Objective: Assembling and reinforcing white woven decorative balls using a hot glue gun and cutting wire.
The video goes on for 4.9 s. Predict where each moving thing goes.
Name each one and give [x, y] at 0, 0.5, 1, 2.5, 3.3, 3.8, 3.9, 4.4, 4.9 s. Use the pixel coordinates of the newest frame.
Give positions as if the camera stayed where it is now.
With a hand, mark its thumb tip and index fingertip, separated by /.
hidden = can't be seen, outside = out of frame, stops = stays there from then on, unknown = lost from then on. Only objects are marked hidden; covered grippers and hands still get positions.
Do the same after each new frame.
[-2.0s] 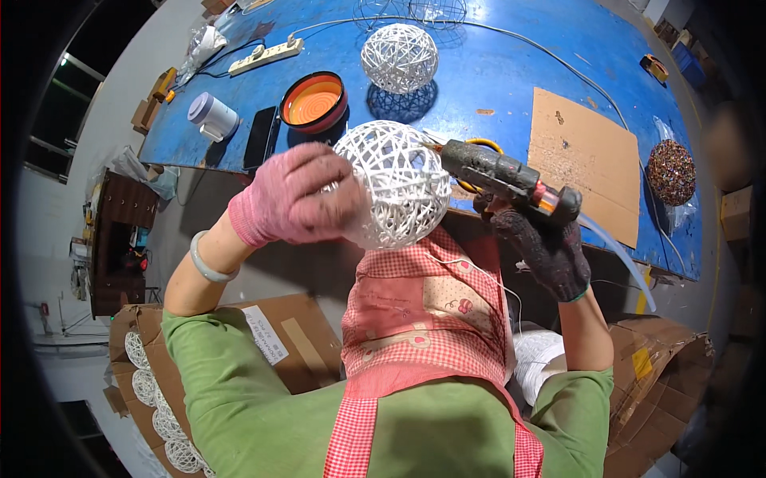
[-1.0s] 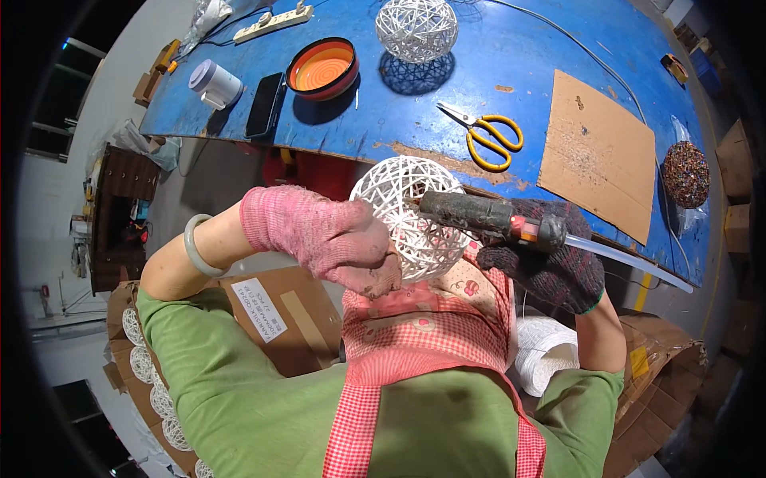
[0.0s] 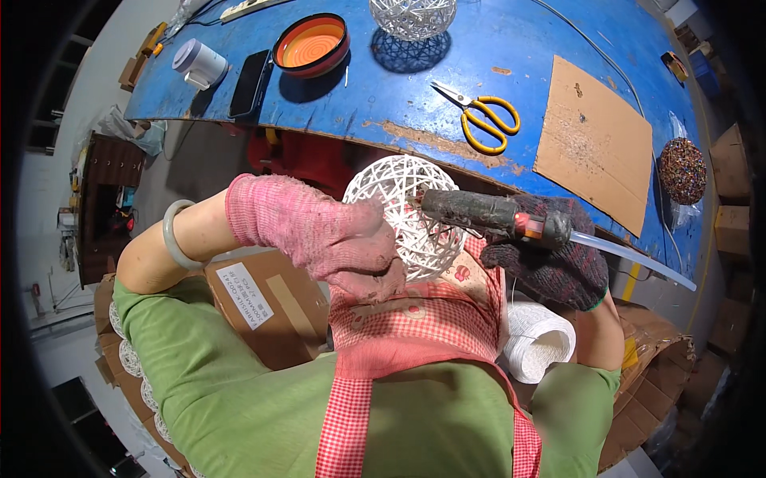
white woven ball: [403, 217] [402, 226] [399, 232] [404, 216] [397, 180] [405, 180] [407, 180] [410, 178] [408, 169]
dark hot glue gun: [488, 214] [520, 209] [509, 213] [497, 230] [523, 202] [504, 188] [503, 188] [493, 190] [496, 187]
left hand: [374, 244]/[384, 256] [378, 271]/[379, 269] [374, 266]/[378, 272] [360, 236]/[377, 225] [390, 134]/[376, 121] [383, 130]/[371, 125] [383, 132]/[371, 127] [384, 129]/[371, 123] [393, 117]/[372, 114]
right hand: [489, 260]/[503, 224] [511, 254]/[525, 227] [496, 254]/[510, 223] [489, 272]/[508, 235] [512, 243]/[519, 221] [497, 229]/[498, 205] [496, 228]/[497, 205] [490, 232]/[486, 202] [496, 224]/[496, 203]

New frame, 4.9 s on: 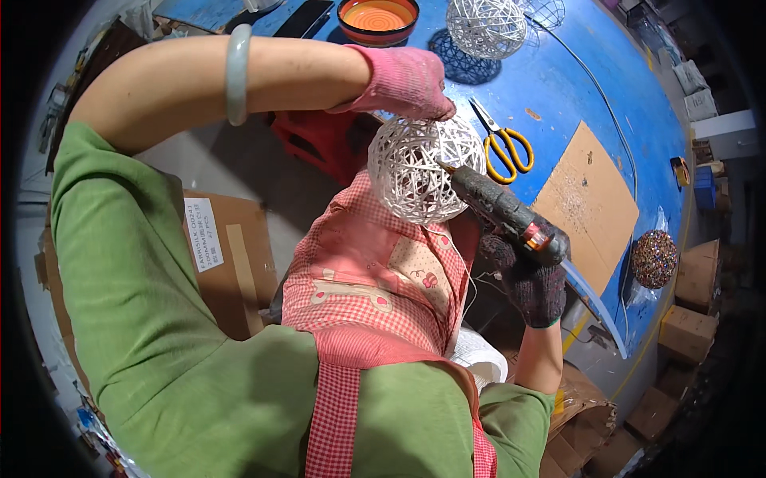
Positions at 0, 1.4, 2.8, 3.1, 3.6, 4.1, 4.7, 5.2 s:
white woven ball: [426, 165] [573, 91] stops
white woven ball: [486, 24] [486, 24] [526, 127] [505, 121] [510, 138] [504, 138] [493, 136] [503, 140]
dark hot glue gun: [505, 210] [592, 196] [605, 203] stops
left hand: [441, 112]/[418, 101] [564, 62]/[549, 53] [506, 96]/[514, 58] [491, 105]/[488, 65] [491, 132]/[491, 71] [470, 103]/[475, 73] [454, 112]/[465, 88] [485, 159]/[464, 74]
right hand: [490, 243]/[496, 225] [591, 209]/[579, 217] [577, 164]/[566, 131] [539, 163]/[557, 136] [543, 184]/[559, 144] [553, 182]/[551, 142] [500, 174]/[551, 137] [531, 167]/[555, 140]

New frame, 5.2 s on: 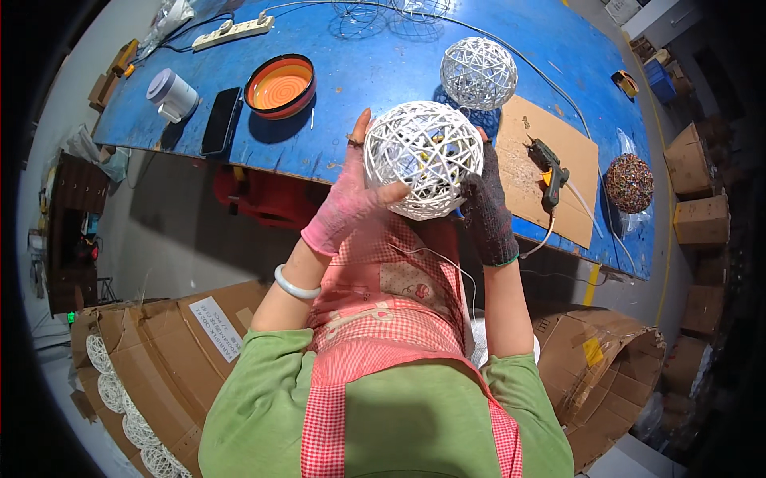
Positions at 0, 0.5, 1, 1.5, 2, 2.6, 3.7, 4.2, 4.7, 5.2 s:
white woven ball: [424, 160] [431, 156] [425, 157] [417, 162] [424, 167] [430, 174] [425, 167] [436, 168] [431, 171] [422, 174]
left hand: [409, 190]/[368, 113] [411, 183]/[388, 113] [413, 186]/[384, 108] [414, 173]/[395, 112] [409, 165]/[398, 117] [414, 189]/[405, 124] [413, 196]/[402, 117] [407, 176]/[395, 115] [433, 200]/[396, 116] [415, 169]/[395, 118]
right hand: [459, 171]/[477, 130] [485, 162]/[466, 135] [463, 165]/[474, 126] [439, 185]/[471, 129] unknown

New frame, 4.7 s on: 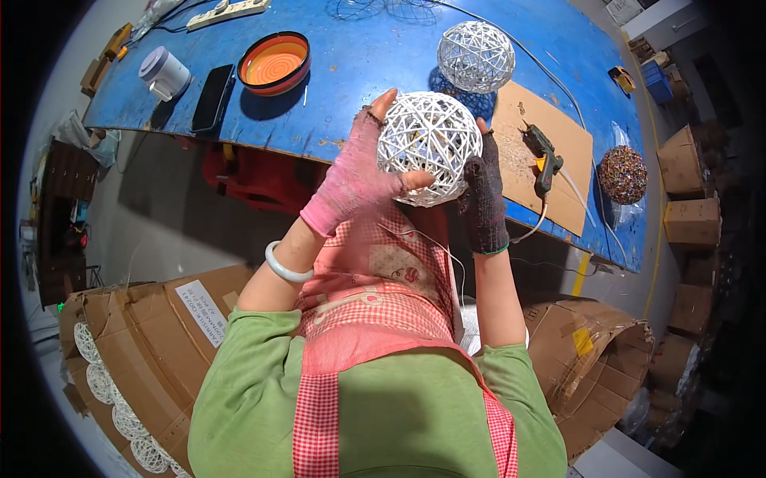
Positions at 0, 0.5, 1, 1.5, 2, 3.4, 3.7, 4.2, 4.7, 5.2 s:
white woven ball: [426, 148] [416, 151] [414, 142] [353, 144] [355, 145] [394, 165] [394, 139] [402, 133] stops
dark hot glue gun: [543, 148] [543, 148] [543, 148] [543, 148] [543, 148] [543, 148] [543, 148] [542, 151] [549, 148] [465, 172]
left hand: [427, 178]/[392, 93] [409, 146]/[390, 96] [381, 133]/[367, 89] [330, 159]/[301, 107] [322, 138]/[302, 106] [377, 169]/[364, 109] [391, 141]/[379, 95] [398, 139]/[390, 98] [395, 145]/[387, 104] [400, 151]/[392, 106]
right hand: [473, 155]/[476, 121] [442, 178]/[470, 125] [474, 139]/[448, 123] [404, 127]/[373, 120] [402, 124]/[360, 122] [398, 218]/[458, 146] [409, 192]/[449, 127] [537, 162]/[553, 177] [529, 174]/[535, 170] [449, 207]/[455, 190]

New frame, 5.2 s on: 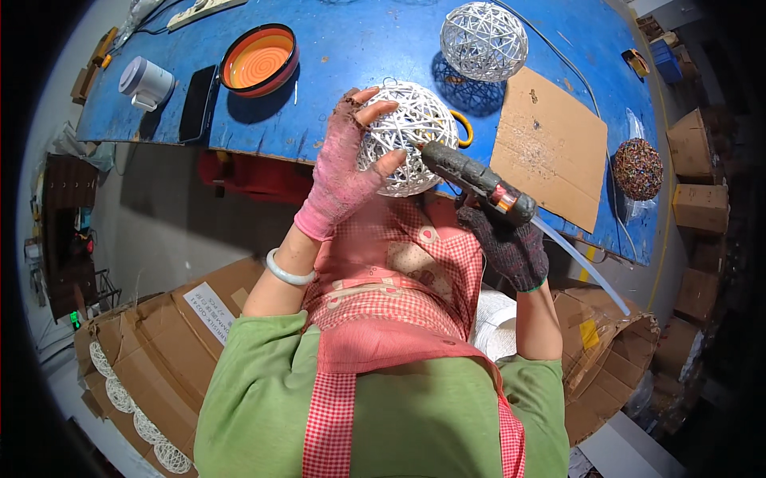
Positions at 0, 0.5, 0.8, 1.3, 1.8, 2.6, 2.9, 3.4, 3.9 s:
white woven ball: [402, 139] [403, 138] [403, 138] [396, 137] [391, 135] [395, 128] [389, 130] stops
dark hot glue gun: [474, 180] [471, 182] [469, 182] [486, 150] [488, 146] [552, 156] [555, 162] stops
right hand: [456, 216]/[463, 196] [452, 218]/[459, 196] [451, 217]/[459, 191] [470, 178]/[466, 167] [479, 169]/[464, 165] [546, 170]/[546, 166] [484, 159]/[486, 145] [460, 158]/[460, 143] [429, 114]/[426, 97]

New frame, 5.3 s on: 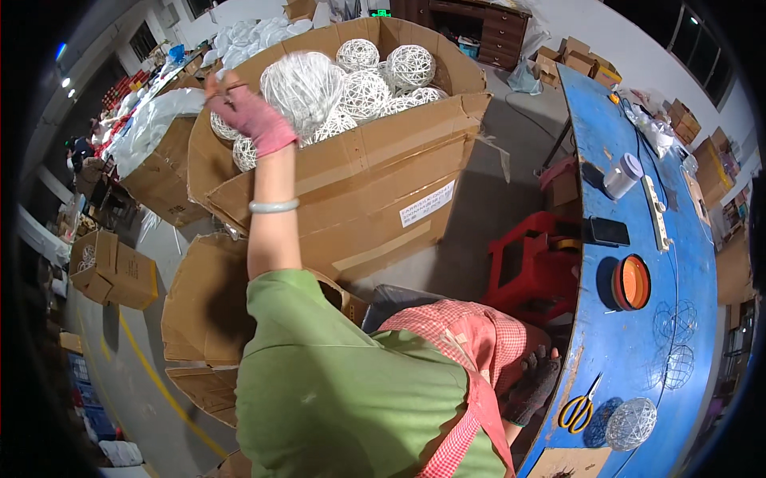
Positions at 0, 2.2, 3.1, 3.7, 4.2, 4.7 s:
white woven ball: [302, 94] [331, 149] [331, 149] hidden hidden hidden
white woven ball: [229, 119] [243, 86] [232, 108] hidden hidden hidden
left hand: [225, 74]/[219, 73] [224, 71]/[232, 75] [235, 87]/[213, 82] [252, 40]/[256, 33] [636, 302]/[644, 310] [648, 385]/[628, 394]
right hand: [555, 356]/[552, 349] [486, 350]/[485, 345] [475, 351]/[477, 349] [474, 346]/[471, 343] [553, 417]/[556, 414] [634, 437]/[626, 437]

